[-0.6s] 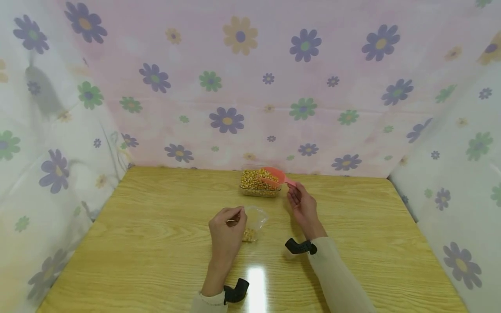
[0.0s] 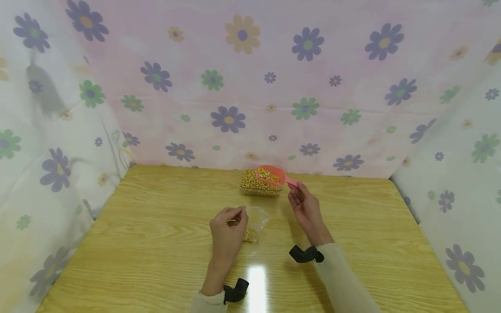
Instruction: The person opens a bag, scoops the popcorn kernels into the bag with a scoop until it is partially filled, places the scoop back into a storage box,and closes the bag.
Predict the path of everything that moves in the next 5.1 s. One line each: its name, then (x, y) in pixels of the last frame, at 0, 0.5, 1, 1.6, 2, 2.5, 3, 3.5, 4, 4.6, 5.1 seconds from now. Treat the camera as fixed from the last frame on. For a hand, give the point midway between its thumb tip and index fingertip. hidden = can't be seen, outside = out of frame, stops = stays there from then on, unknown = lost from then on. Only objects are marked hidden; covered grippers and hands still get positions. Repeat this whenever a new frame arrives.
pink plastic scoop: (274, 176) (271, 188) (271, 209) (271, 213) (269, 211) (266, 210) (265, 209) (263, 210) (267, 207) (278, 180) (281, 177)
right hand: (293, 182) (292, 192) (291, 209) (293, 210) (290, 207) (287, 204) (284, 203) (281, 205) (287, 200) (293, 177) (285, 174)

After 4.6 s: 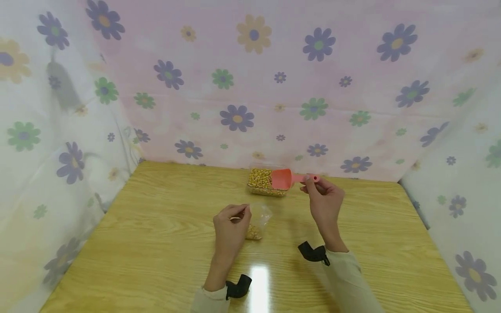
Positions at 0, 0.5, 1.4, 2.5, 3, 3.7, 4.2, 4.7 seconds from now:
pink plastic scoop: (285, 179) (288, 177) (280, 182) (282, 174) (279, 183) (273, 205) (270, 210) (269, 215)
right hand: (300, 177) (292, 174) (293, 179) (298, 180) (298, 187) (294, 204) (292, 208) (292, 211)

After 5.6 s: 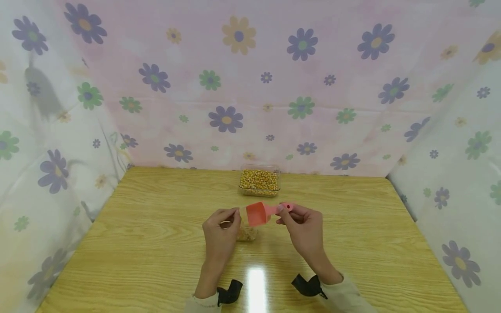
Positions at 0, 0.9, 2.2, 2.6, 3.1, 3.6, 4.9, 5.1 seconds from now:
pink plastic scoop: (260, 213) (277, 206) (273, 179) (271, 181) (270, 180) (271, 179) (272, 187) (271, 190)
right hand: (273, 207) (298, 198) (280, 173) (281, 177) (282, 178) (286, 180) (290, 190) (292, 191)

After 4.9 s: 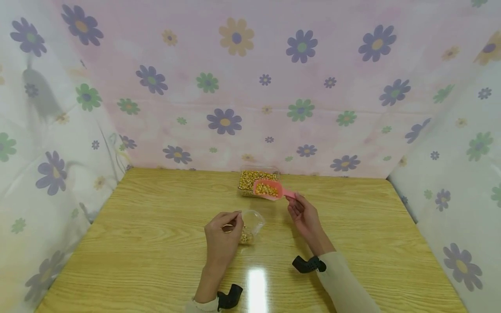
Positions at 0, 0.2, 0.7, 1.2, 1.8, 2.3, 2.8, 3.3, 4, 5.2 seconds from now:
pink plastic scoop: (271, 190) (270, 192) (269, 207) (268, 211) (267, 220) (267, 219) (264, 217) (264, 218) (263, 217) (276, 181)
right hand: (290, 192) (291, 194) (291, 205) (290, 210) (290, 217) (289, 214) (286, 211) (285, 210) (276, 212) (285, 173)

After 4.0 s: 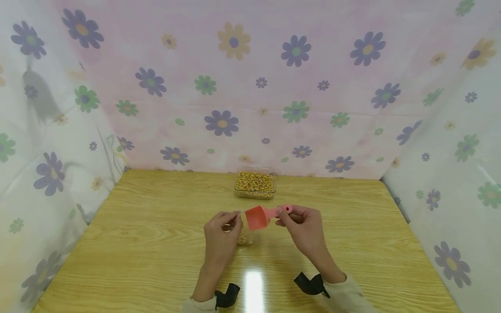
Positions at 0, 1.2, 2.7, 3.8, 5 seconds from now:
pink plastic scoop: (260, 217) (273, 182) (265, 183) (268, 190) (263, 225)
right hand: (272, 211) (281, 174) (280, 184) (286, 195) (284, 227)

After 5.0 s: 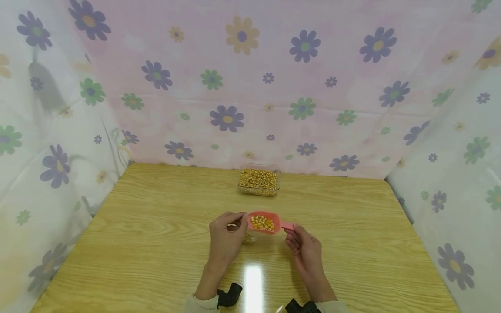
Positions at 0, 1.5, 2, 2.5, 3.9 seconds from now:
pink plastic scoop: (267, 223) (265, 223) (283, 210) (284, 196) (265, 181)
right hand: (287, 224) (275, 219) (303, 205) (299, 195) (275, 179)

